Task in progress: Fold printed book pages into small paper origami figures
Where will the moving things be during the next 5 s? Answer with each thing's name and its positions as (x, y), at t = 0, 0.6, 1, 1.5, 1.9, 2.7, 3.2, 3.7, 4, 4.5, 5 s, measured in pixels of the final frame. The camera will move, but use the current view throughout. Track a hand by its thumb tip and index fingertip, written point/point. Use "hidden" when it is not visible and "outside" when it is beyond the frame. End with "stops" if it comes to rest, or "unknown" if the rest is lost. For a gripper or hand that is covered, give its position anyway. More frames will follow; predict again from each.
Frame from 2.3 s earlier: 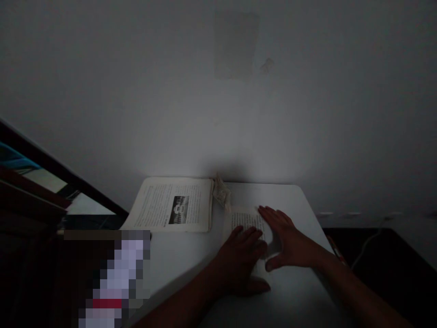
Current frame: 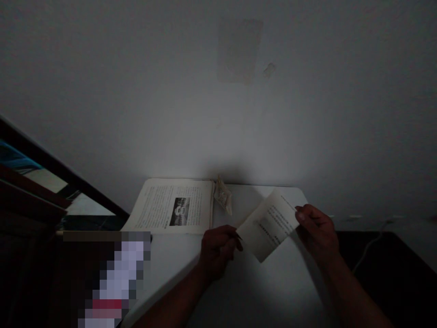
folded printed book page: (267, 226) (252, 260) (250, 250) (249, 254) (249, 255) (248, 255) (247, 257) (250, 261) (251, 264) (246, 271) (249, 283)
left hand: (235, 240)/(236, 262) (246, 236)/(242, 244) (242, 231)/(242, 237) (238, 226)/(235, 241) (238, 227)/(231, 242) (237, 225)/(227, 241) (237, 225)/(227, 242) (235, 224)/(226, 241) (239, 231)/(239, 221) (241, 232)/(243, 237) (245, 238)/(245, 244)
right hand: (299, 215)/(304, 226) (264, 235)/(266, 234) (261, 228)/(256, 225) (264, 224)/(258, 221) (264, 225)/(259, 222) (264, 225)/(257, 227) (262, 227)/(261, 236) (261, 228)/(257, 234) (260, 233)/(256, 237) (252, 239)/(252, 245) (249, 246)/(251, 252)

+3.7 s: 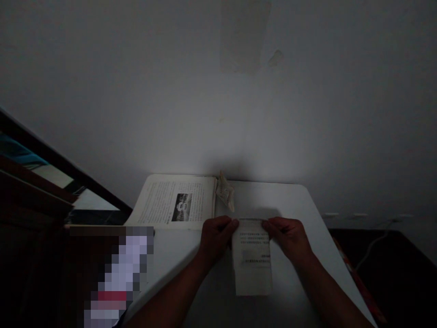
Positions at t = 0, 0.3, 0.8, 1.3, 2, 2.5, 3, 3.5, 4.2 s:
folded printed book page: (252, 257) (253, 261) (248, 267) (251, 279) (249, 272) stops
left hand: (237, 221)/(228, 237) (241, 227)/(241, 218) (243, 229)/(245, 233) (247, 235)/(247, 240) (245, 232)/(240, 238) stops
right hand: (263, 224)/(260, 231) (262, 229)/(259, 233) (254, 236)/(254, 242) (251, 243)/(253, 249) (252, 236)/(254, 247) (248, 239)/(256, 245) (253, 250)/(263, 255) (269, 277)/(281, 286) (249, 232)/(253, 237)

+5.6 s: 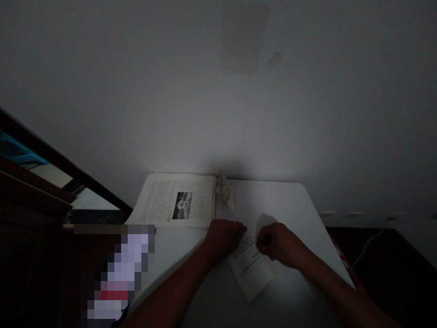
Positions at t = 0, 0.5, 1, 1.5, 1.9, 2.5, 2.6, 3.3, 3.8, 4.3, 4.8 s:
folded printed book page: (250, 266) (250, 265) (255, 256) (256, 257) (254, 254) (257, 257) (255, 256) (252, 242) (256, 229) (265, 270) (265, 263)
left hand: (246, 229)/(239, 235) (245, 228)/(240, 235) (247, 231)/(244, 233) (247, 233)/(248, 235) (244, 227)/(244, 237) (242, 221)/(246, 232) (242, 220)/(245, 233) (234, 212)/(241, 221) (237, 216)/(237, 230) (253, 242)/(243, 256) (248, 233)/(251, 238)
right hand: (263, 246)/(261, 251) (282, 272)/(280, 276) (254, 236)/(252, 243) (252, 234)/(253, 243) (253, 231)/(254, 240) (261, 230)/(263, 242) (262, 228)/(264, 241) (272, 218)/(274, 232) (279, 212)/(278, 222) (258, 236)/(255, 239) (258, 230)/(254, 234)

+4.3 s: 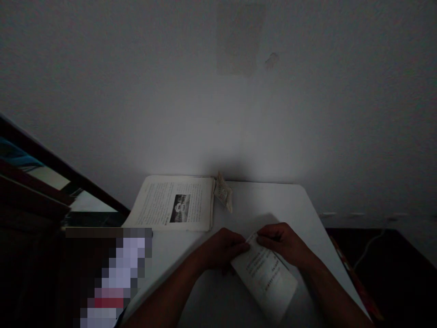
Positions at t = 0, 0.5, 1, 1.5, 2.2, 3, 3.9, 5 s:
folded printed book page: (265, 276) (264, 268) (259, 278) (255, 274) (253, 263) (250, 252) (258, 266) (243, 235)
left hand: (252, 247)/(242, 261) (247, 237)/(250, 241) (248, 240)/(246, 253) (247, 238)/(247, 248) (243, 232)/(244, 241) (237, 226)/(240, 229) (248, 235)/(243, 250) (226, 217)/(231, 216)
right hand: (258, 240)/(254, 243) (257, 234)/(253, 238) (252, 235)/(251, 237) (252, 235)/(249, 233) (253, 237)/(251, 239) (259, 235)/(256, 237) (256, 232)/(252, 237) (267, 225)/(267, 229)

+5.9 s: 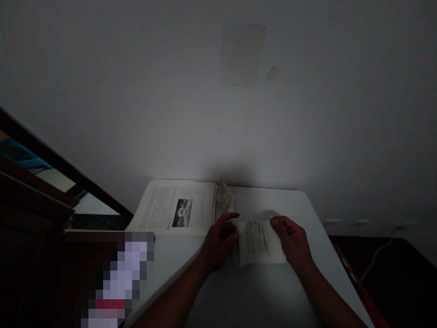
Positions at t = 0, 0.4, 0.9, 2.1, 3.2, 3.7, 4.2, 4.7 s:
left hand: (238, 234)/(238, 217) (242, 234)/(238, 230) (239, 229)/(237, 230) (238, 229)/(241, 227) (236, 235)/(242, 230) stops

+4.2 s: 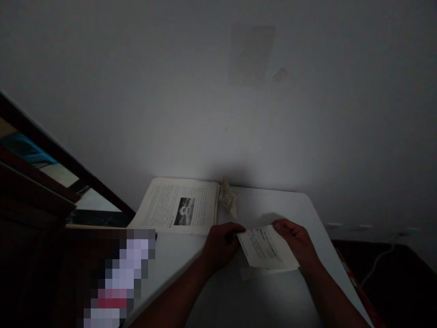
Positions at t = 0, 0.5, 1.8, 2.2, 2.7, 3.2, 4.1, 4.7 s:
right hand: (276, 225)/(273, 228) (275, 225)/(273, 228) (286, 219)/(285, 220) (284, 218)/(283, 219) (280, 220)/(279, 220) (280, 221)/(278, 220) (280, 221)/(278, 220) (294, 217)/(291, 217)

